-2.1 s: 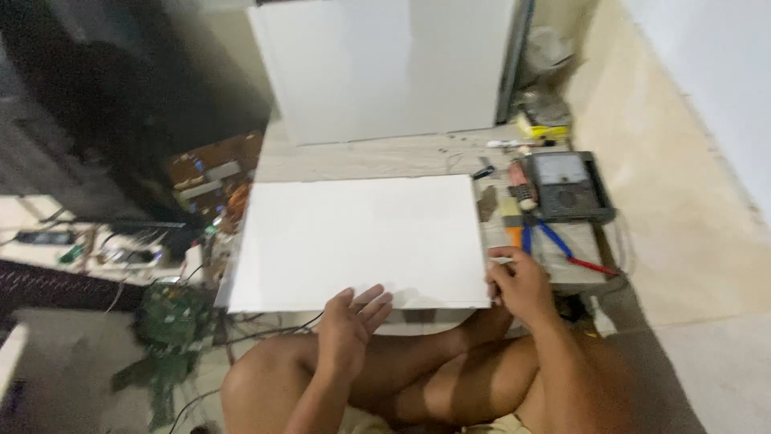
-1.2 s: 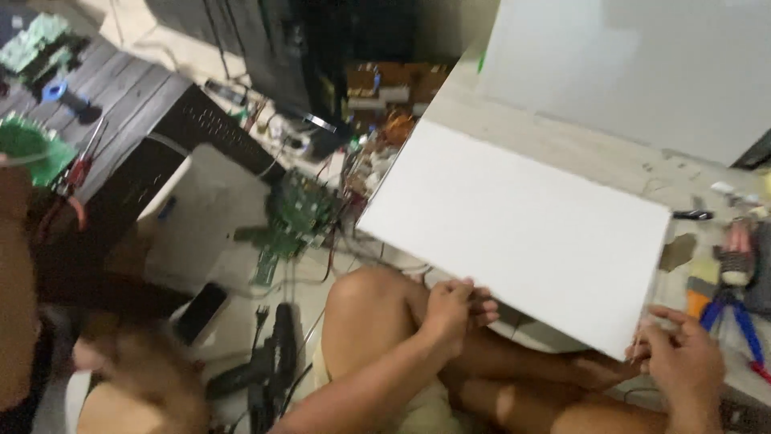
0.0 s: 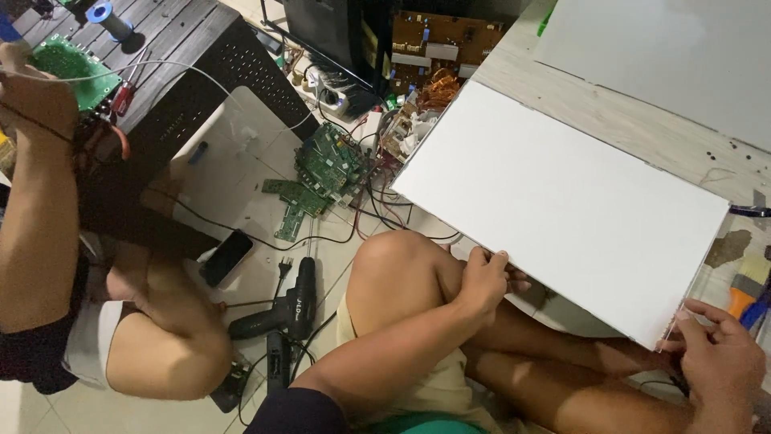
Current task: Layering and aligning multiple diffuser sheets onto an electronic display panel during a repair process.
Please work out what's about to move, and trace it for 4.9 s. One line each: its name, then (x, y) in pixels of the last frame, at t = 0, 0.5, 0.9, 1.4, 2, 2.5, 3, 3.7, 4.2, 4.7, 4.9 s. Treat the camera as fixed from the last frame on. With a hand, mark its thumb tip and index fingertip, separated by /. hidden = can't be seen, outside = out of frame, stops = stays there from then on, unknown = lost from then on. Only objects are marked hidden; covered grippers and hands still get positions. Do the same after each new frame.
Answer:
left hand: (501, 253)/(504, 255) (499, 262)/(503, 266) (515, 252)/(507, 254) (515, 249)/(505, 249) (520, 246)/(510, 249) (533, 257)/(518, 255) (583, 250)/(573, 244) (589, 215)/(590, 160) (597, 209)/(591, 156) (572, 182)/(553, 135) (571, 182)/(551, 136)
right hand: (688, 321)/(691, 309) (695, 333)/(696, 323) (675, 340)/(683, 345) (670, 333)/(685, 340) (674, 345)/(697, 333) (679, 355)/(704, 346) (767, 264)/outside (694, 246)/(726, 230) (692, 245)/(727, 227) (705, 260)/(743, 246) (709, 258)/(744, 244)

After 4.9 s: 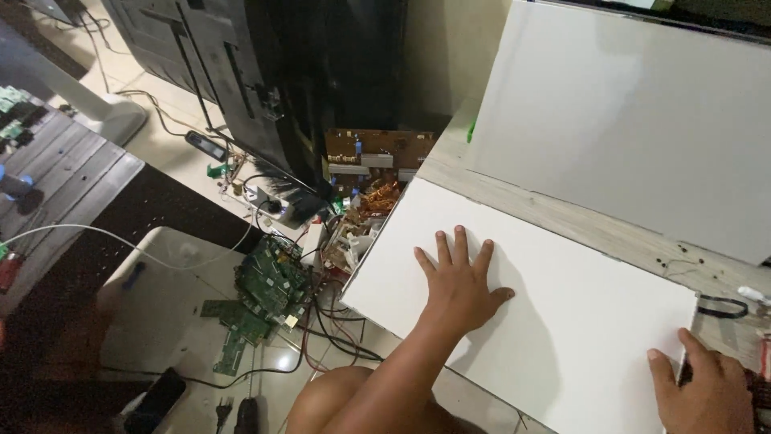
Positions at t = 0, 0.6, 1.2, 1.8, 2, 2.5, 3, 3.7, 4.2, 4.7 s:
stack of translucent white diffuser sheets: (638, 127) (638, 127) (649, 134) (621, 166) (630, 172) (701, 154) (651, 152) (589, 161) (597, 198) (665, 241)
left hand: (511, 291)/(487, 243) (526, 298)/(494, 255) (537, 286)/(503, 252) (533, 281)/(501, 252) (532, 286)/(499, 254) (540, 281)/(507, 248) (552, 285)/(571, 246) (519, 239)/(530, 231) (521, 239)/(528, 223) (468, 233)/(467, 215)
right hand: (660, 360)/(688, 343) (696, 256)/(718, 227) (552, 63)/(539, 16) (567, 90)/(573, 79) (614, 123)/(616, 91) outside outside outside outside outside

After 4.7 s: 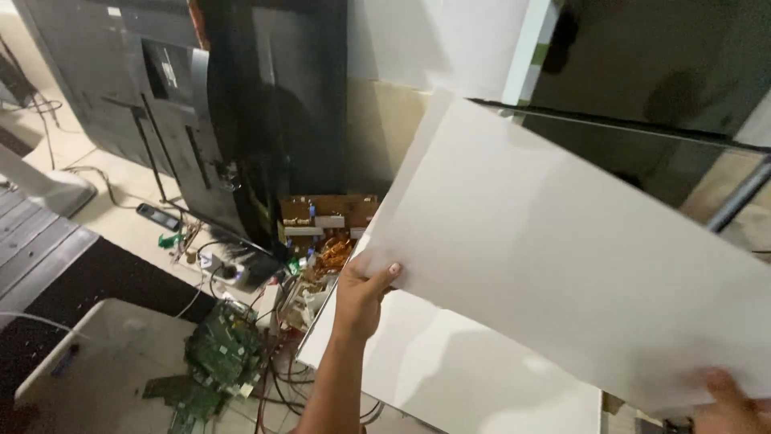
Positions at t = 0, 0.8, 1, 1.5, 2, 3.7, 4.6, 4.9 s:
stack of translucent white diffuser sheets: (560, 259) (553, 285) (551, 291) (533, 305) (529, 296) (500, 315) (496, 325) (480, 316)
left hand: (395, 269)/(395, 253) (409, 277)/(404, 248) (409, 275)/(404, 252) (407, 280)/(398, 259) (404, 272)/(399, 248) (376, 270)/(370, 255) (365, 284)/(362, 259) (357, 285)/(352, 259)
right hand: (705, 369)/(700, 367) (700, 393)/(719, 373) (705, 388)/(721, 375) (702, 387)/(716, 373) (696, 387)/(706, 370) unknown

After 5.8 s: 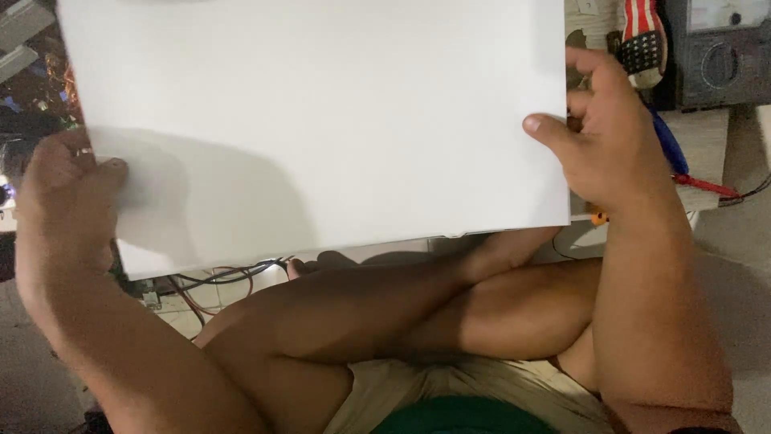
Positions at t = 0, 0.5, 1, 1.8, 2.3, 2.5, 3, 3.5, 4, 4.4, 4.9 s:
stack of translucent white diffuser sheets: (331, 108) (333, 111) (330, 119) (356, 30) (346, 40) (349, 43) outside (339, 50) (342, 73) (346, 75) (336, 85)
left hand: (112, 172)/(80, 143) (138, 180)/(88, 145) (135, 167)/(76, 136) (49, 145)/outside (63, 129)/(41, 101) (72, 127)/(55, 97) (63, 118)/(51, 104) (74, 122)/(57, 104) (108, 132)/(88, 103) (100, 133)/(75, 107) (107, 145)/(77, 124)
right hand: (538, 128)/(566, 59) (535, 127)/(572, 57) (535, 130)/(565, 67) (632, 87)/(685, 15) (612, 84)/(635, 55) (616, 80)/(632, 58) (631, 63)/(639, 60) (611, 77)/(616, 46) (572, 93)/(580, 70) (569, 95)/(582, 69) (545, 121)/(555, 92)

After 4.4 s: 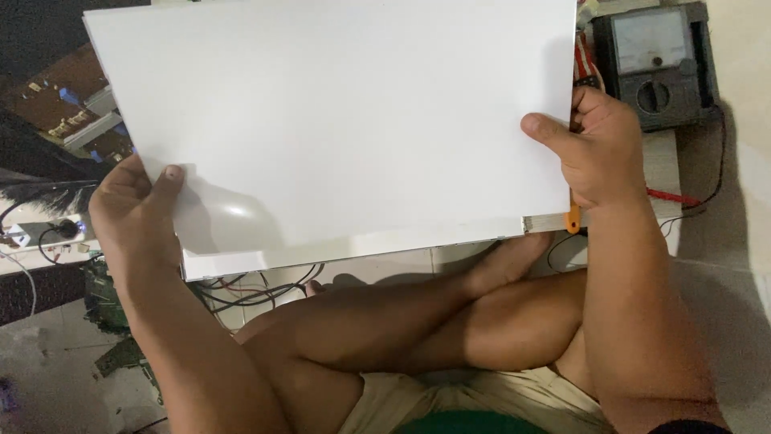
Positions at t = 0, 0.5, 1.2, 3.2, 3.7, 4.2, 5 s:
stack of translucent white diffuser sheets: (355, 121) (348, 129) (334, 142) (324, 161) (330, 165) (375, 153) (348, 146)
left hand: (169, 172)/(152, 154) (172, 181)/(152, 167) (149, 180)/(127, 164) (201, 217)/(181, 202) (199, 225)/(174, 190) (193, 226)/(175, 200) (197, 257)/(164, 233)
right hand: (532, 127)/(541, 107) (516, 148)/(522, 126) (507, 142)/(516, 114) unknown

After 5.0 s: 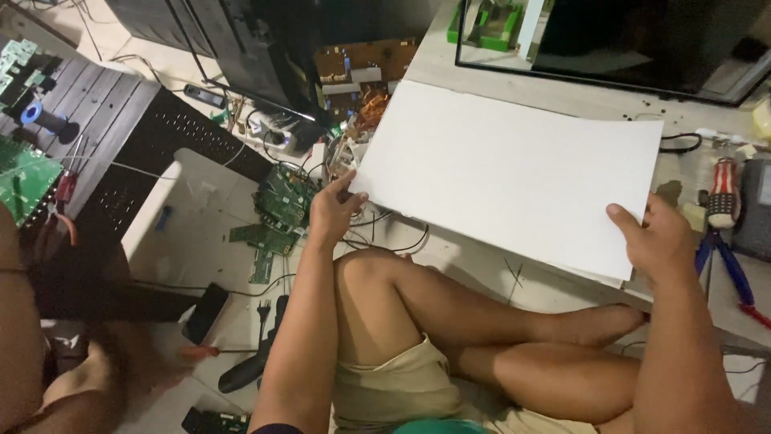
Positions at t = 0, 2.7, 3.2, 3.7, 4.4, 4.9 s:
stack of translucent white diffuser sheets: (512, 178) (507, 176) (520, 197) (511, 191) stops
left hand: (365, 199)/(353, 173) (395, 200)/(382, 176) (400, 195)/(382, 175) (374, 202)/(361, 186) (367, 219)/(361, 189) (369, 215)/(365, 187)

